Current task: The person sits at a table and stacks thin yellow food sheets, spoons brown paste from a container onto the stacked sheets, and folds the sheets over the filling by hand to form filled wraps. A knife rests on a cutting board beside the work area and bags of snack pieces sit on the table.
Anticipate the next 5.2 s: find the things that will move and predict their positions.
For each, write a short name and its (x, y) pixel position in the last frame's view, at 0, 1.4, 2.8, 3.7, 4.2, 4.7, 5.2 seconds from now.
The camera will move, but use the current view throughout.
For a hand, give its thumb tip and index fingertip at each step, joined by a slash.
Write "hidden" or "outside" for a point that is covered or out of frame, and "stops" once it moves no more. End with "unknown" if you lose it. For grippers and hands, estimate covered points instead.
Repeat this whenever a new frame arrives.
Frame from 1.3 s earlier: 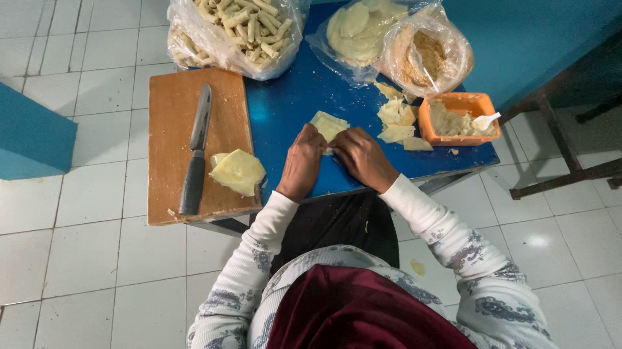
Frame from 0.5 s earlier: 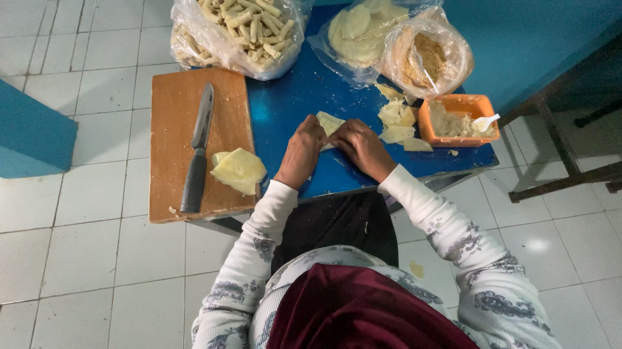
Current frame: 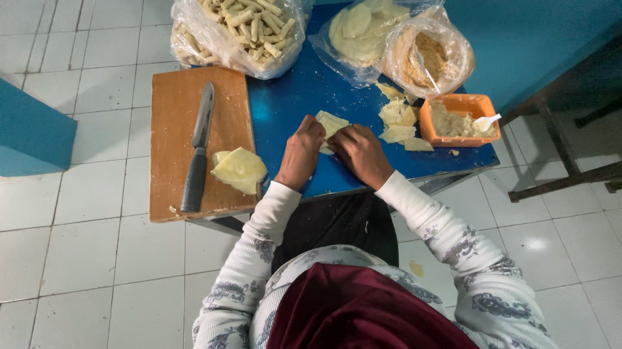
white plastic spoon: hidden hidden (443, 70) (345, 139) (404, 91) (433, 73) (433, 73)
left hand: (321, 136)/(322, 134) (344, 176)/(340, 150) (333, 167)/(330, 150) (313, 145)/(308, 143) (317, 141)/(313, 141) (323, 152)/(320, 136) (326, 154)/(324, 136)

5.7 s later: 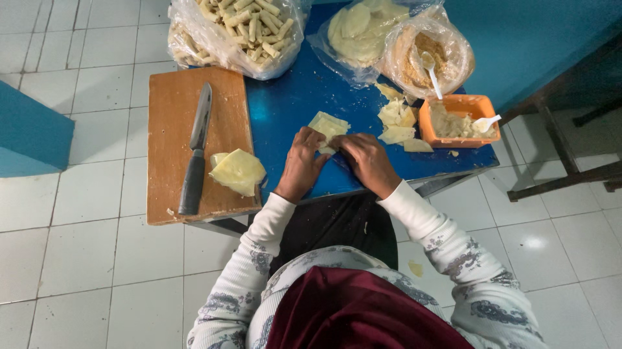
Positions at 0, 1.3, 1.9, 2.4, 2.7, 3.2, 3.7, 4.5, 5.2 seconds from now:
left hand: (328, 157)/(324, 136) (320, 134)/(320, 135) (321, 131)/(318, 129) (317, 133)/(318, 133) (311, 140)/(314, 127) (314, 154)/(317, 142) (316, 156)/(320, 143) (316, 158)/(322, 145) (314, 137)/(302, 126)
right hand: (345, 149)/(335, 140) (334, 138)/(333, 131) (330, 138)/(332, 131) (333, 136)/(329, 130) (333, 137)/(329, 133) (338, 139)/(327, 126) (338, 118)/(314, 100) outside (434, 85)/(446, 81)

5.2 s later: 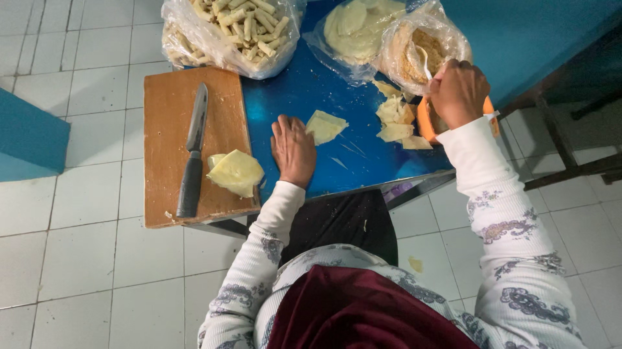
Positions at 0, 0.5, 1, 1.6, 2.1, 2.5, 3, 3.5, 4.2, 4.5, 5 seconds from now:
white plastic spoon: (427, 68) (434, 75) (443, 69) (438, 74) (381, 117) (337, 160) (332, 166) (434, 74) (435, 64) stops
thin yellow pastry wrapper: (326, 127) (334, 123) (330, 156) (326, 159) stops
left hand: (312, 136)/(300, 125) (325, 123)/(323, 116) (318, 156)/(309, 145) (310, 169)/(300, 151) (308, 174)/(298, 154) (307, 172)/(297, 150) (307, 171)/(296, 152) (317, 170)/(306, 151) (322, 180)/(314, 158) (323, 180)/(315, 160) (321, 174)/(319, 166)
right hand: (432, 81)/(444, 77) (444, 83)/(444, 84) (458, 79)/(458, 74) (452, 79)/(450, 73) (403, 126)/(396, 121) (355, 163)/(351, 158) (365, 166)/(354, 163) (447, 91)/(446, 87) (348, 161)/(343, 156) (340, 167)/(332, 162) (330, 161)/(329, 159)

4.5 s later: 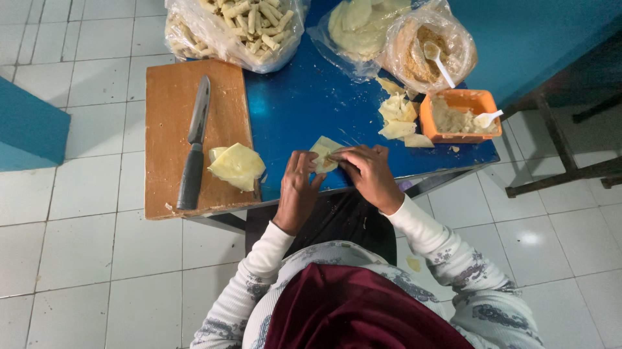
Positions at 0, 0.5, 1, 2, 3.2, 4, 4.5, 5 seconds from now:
thin yellow pastry wrapper: (326, 155) (324, 153) (322, 153) (322, 151) (319, 147) (326, 124) (329, 127) hidden
left hand: (324, 177)/(316, 156) (322, 170)/(320, 162) (318, 163)/(317, 157) (311, 156)/(314, 151) (314, 160)/(304, 148) (316, 159)/(307, 154) (314, 157)/(309, 156) (314, 153)/(310, 151)
right hand: (341, 164)/(333, 158) (331, 157)/(330, 155) (328, 162)/(327, 155) (324, 158)/(325, 151) (331, 149)/(320, 140) (332, 126)/(326, 120) (338, 126)/(329, 125) (327, 19)/(313, 3)

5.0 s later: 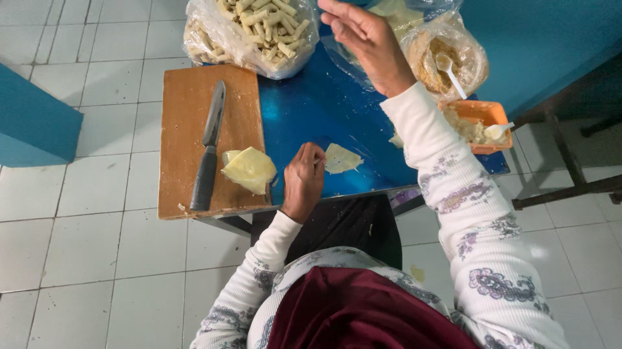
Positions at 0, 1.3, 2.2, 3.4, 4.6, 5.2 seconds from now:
white plastic spoon: (450, 74) (450, 80) (352, 157) (460, 62) (445, 71) (445, 71)
left hand: (323, 159)/(319, 156) (315, 166)/(311, 155) (315, 170)/(308, 158) (325, 169)/(322, 161) (334, 185)/(326, 161) (326, 164)/(328, 163)
right hand: (341, 29)/(328, 13) (463, 87)/(463, 87) (372, 159)/(371, 156) (475, 72)/(473, 75) (348, 174)/(342, 164) (342, 158)/(342, 157)

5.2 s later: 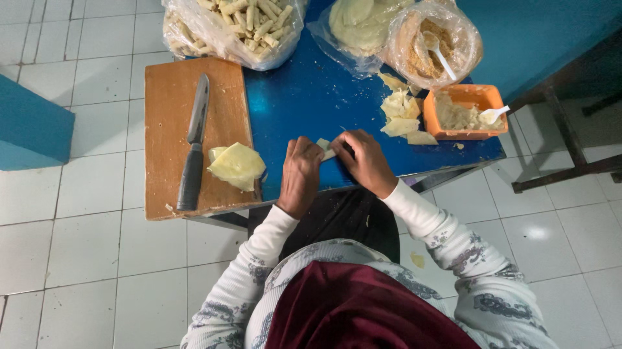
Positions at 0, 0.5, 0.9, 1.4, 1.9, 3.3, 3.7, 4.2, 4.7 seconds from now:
thin yellow pastry wrapper: (326, 151) (324, 153) (323, 149) (323, 149) (324, 147) (320, 140) (342, 99) (338, 87) (340, 107)
stack of cut yellow pastry sheets: (236, 166) (236, 166) (236, 166) (236, 166) (236, 166) (236, 166) (236, 166) (243, 165) (281, 167)
left hand: (320, 156)/(321, 154) (322, 165)/(321, 156) (320, 155)/(319, 153) (316, 151)/(317, 148) (317, 150)/(316, 148) (242, 156)/(231, 132) (244, 164)/(228, 138) (246, 162)/(238, 147) (282, 159)/(273, 150)
right hand: (335, 149)/(336, 148) (333, 161)/(334, 154) (329, 155)/(331, 150) (327, 157)/(329, 148) (331, 151)/(334, 141) (330, 139)/(323, 130) (349, 102)/(345, 95) (345, 88)/(343, 85) (351, 110)/(346, 108)

